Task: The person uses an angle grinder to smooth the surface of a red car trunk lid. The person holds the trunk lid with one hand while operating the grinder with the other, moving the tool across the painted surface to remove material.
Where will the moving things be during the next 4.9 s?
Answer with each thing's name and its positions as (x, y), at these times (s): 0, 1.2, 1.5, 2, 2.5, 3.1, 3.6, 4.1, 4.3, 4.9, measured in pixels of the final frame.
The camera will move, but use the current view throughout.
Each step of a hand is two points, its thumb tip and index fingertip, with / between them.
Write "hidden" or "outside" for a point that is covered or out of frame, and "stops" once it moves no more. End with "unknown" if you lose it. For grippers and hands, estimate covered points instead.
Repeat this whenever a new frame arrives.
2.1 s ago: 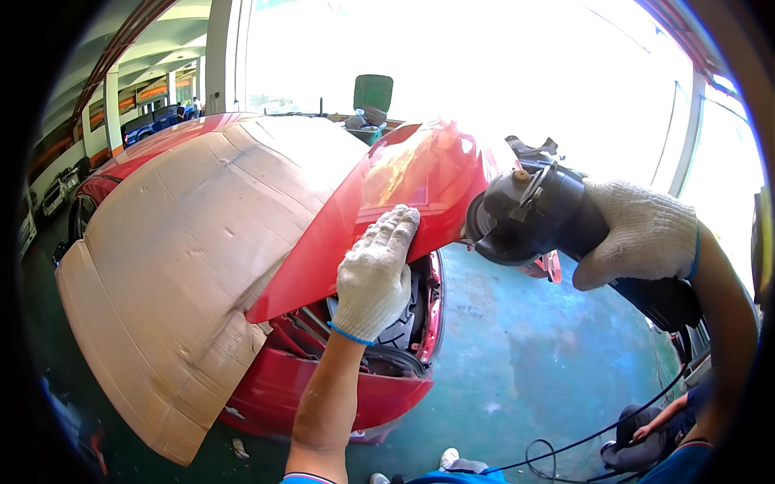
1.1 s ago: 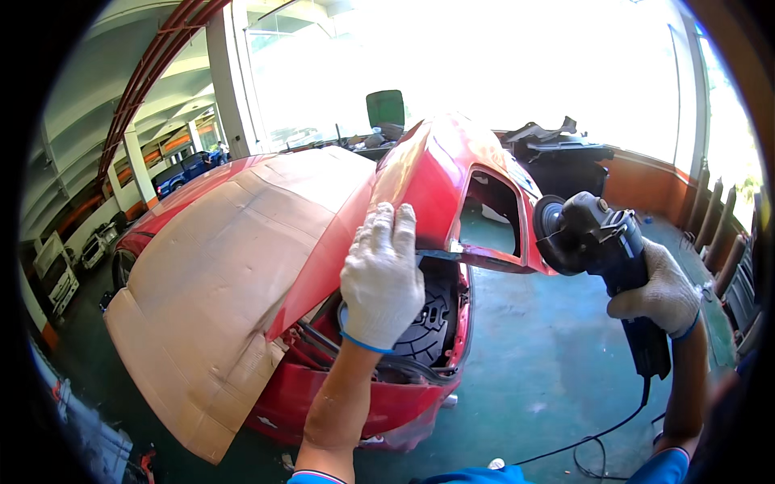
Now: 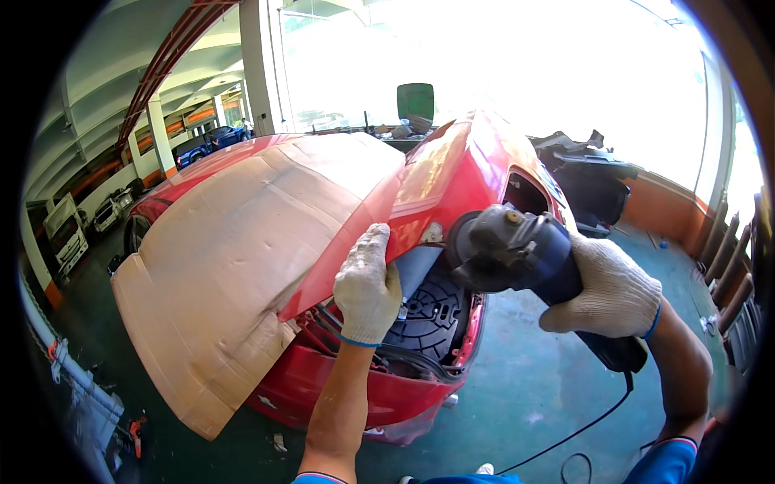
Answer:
blue angle grinder: (551, 272) (567, 286) (545, 278) (600, 260) (632, 358) (614, 334) (575, 272) (554, 241) (548, 227) (521, 189)
red car trunk lid: (448, 188) (436, 197) (427, 194) (432, 196) (565, 207) (548, 184) (442, 153) (233, 182) stops
left hand: (383, 258)/(382, 229) (385, 260)/(384, 230) (383, 261)/(383, 230) (382, 263)/(376, 233) (553, 281)/(549, 242) (545, 233)/(530, 227) (472, 228)/(447, 218) (488, 230)/(477, 233) (537, 174)/(534, 163) (507, 130)/(509, 122)
right hand: (550, 317)/(553, 267) (550, 332)/(558, 282) (532, 326)/(541, 277) (589, 316)/(595, 262) (630, 355)/(628, 349) (619, 325)/(613, 324) (578, 265)/(569, 266) (555, 235)/(548, 240) (549, 220)/(541, 224) (522, 183)/(512, 188)

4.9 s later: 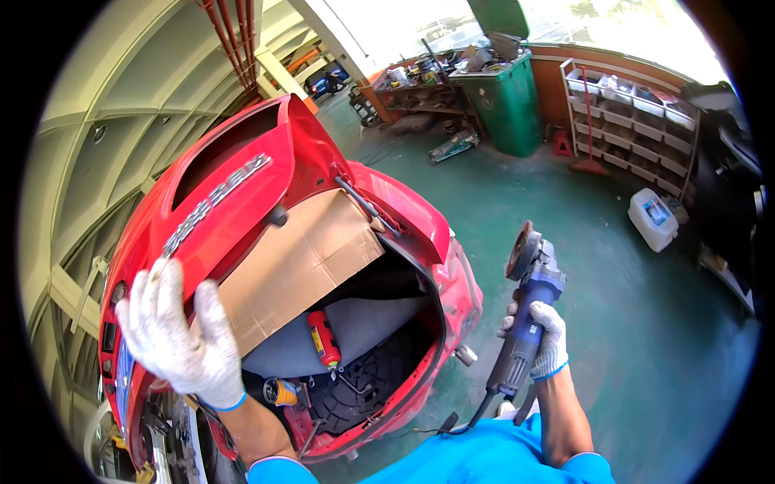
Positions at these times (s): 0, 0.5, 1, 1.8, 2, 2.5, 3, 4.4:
blue angle grinder: (530, 315) (533, 173) (405, 155) (328, 141) (326, 139) (329, 143) (330, 138) (330, 132)
red car trunk lid: (212, 218) (258, 134) (252, 140) (227, 163) (227, 163) (227, 166) (225, 169) (223, 171)
left hand: (197, 281)/(170, 257) (214, 219)/(180, 202) (228, 230)/(180, 214) (214, 261)/(176, 239) (215, 260)/(178, 239) (211, 258)/(177, 240) (208, 267)/(173, 243) (203, 269)/(165, 256)
right hand: (535, 306)/(518, 293) (537, 168)/(519, 167) (405, 165)/(391, 158) (331, 149)/(314, 146) (329, 146)/(311, 142) (333, 149)/(315, 145) (334, 143)/(313, 140) (335, 134)/(319, 137)

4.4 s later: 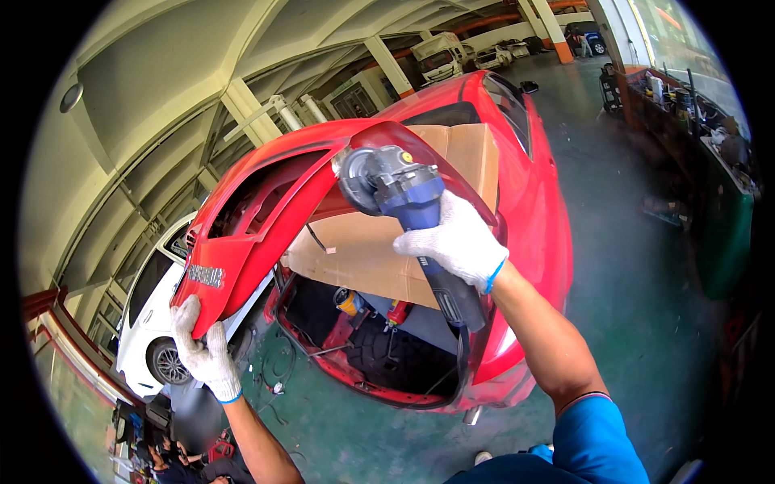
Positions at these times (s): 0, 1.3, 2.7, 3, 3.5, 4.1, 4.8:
blue angle grinder: (415, 218) (403, 233) (408, 230) (407, 228) (413, 222) (397, 234) (390, 232)
red car trunk lid: (291, 196) (289, 192) (292, 182) (291, 181) (293, 183) (291, 182) (304, 165)
left hand: (212, 323)/(193, 302) (213, 323)/(193, 301) (209, 325)/(188, 307) (207, 325)/(187, 307) (208, 324)/(185, 307) (209, 324)/(187, 308) (195, 323)/(178, 308)
right hand: (399, 242)/(409, 207) (385, 265)/(392, 217) (393, 255)/(396, 216) (391, 250)/(397, 210) (400, 245)/(406, 206) (384, 266)/(392, 228) (388, 261)/(405, 224)

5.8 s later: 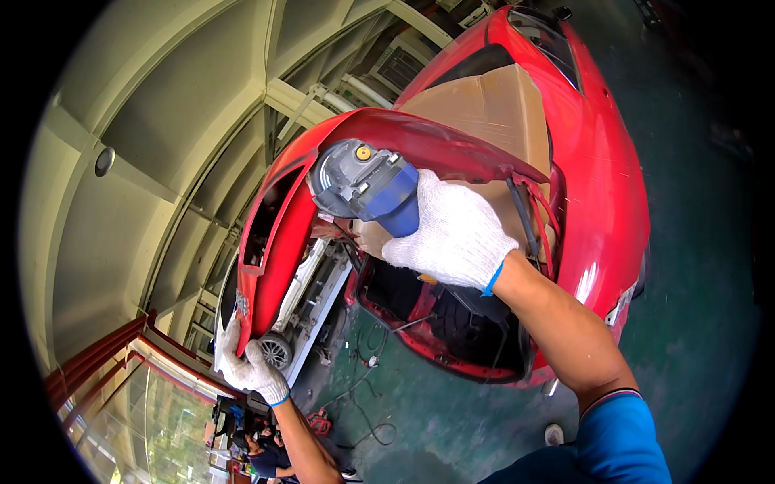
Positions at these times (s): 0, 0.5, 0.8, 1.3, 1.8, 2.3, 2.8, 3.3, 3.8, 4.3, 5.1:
blue angle grinder: (394, 212) (395, 225) (379, 232) (398, 229) (400, 217) (396, 208) (393, 209) (403, 215) (413, 250) (396, 240) (401, 285)
right hand: (396, 249)/(420, 199) (399, 259)/(417, 211) (392, 265)/(407, 217) (407, 264)/(431, 224) (407, 251)/(427, 213) (406, 240)/(422, 200) (402, 244)/(417, 198) (408, 251)/(431, 214) (414, 290)/(427, 243) (387, 273)/(403, 229) (404, 327)/(406, 267)

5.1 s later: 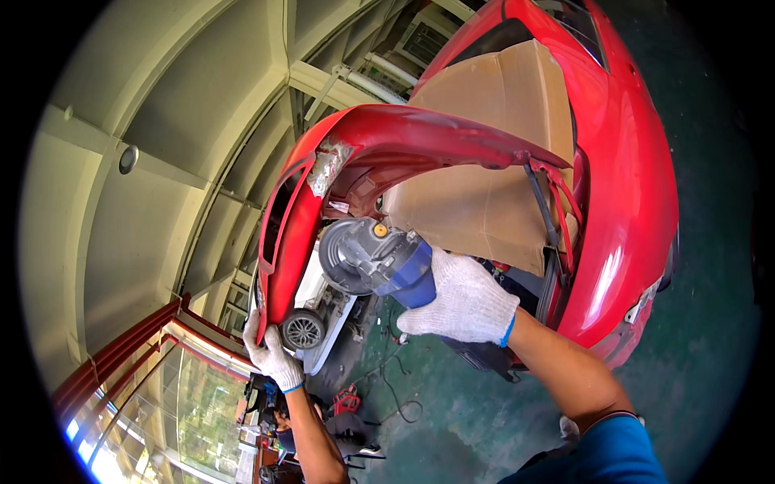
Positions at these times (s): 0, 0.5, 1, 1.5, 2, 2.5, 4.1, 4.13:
blue angle grinder: (408, 278) (422, 279) (386, 259) (372, 253) (373, 252) (373, 259) (399, 256) (403, 260)
red car trunk lid: (337, 163) (352, 158) (346, 149) (349, 143) (348, 142) (348, 141) (347, 170) (344, 170)
left hand: (269, 326)/(253, 314) (258, 319)/(251, 308) (258, 320)/(248, 308) (254, 319)/(248, 309) (251, 320)/(247, 312) (248, 317)/(243, 312) (257, 308)/(249, 300) (257, 307)/(249, 299)
right hand: (409, 321)/(414, 259) (402, 309)/(417, 263) (367, 276)/(370, 246) (355, 273)/(353, 243) (358, 273)/(355, 248) (361, 275)/(354, 258) (386, 271)/(381, 245) (392, 278)/(387, 252)

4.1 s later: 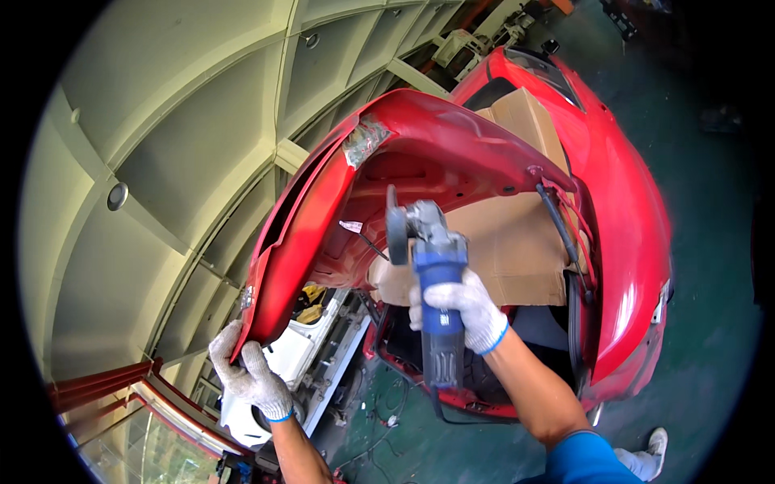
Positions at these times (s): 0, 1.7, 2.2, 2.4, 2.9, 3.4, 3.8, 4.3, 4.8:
blue angle grinder: (438, 276) (545, 353) (566, 366) (568, 370) (557, 368) (495, 229) (444, 193) (447, 193) (506, 240)
red car trunk lid: (369, 181) hidden hidden hidden (313, 218) (307, 218) (300, 236) (296, 236) (318, 219)
right hand: (429, 294)/(415, 273) (544, 355)/(543, 331) (563, 370)/(563, 345) (566, 373)/(566, 348) (548, 374)/(554, 352) (480, 272)/(488, 220) (425, 235)/(440, 182) (427, 240)/(444, 184) (485, 280)/(494, 232)

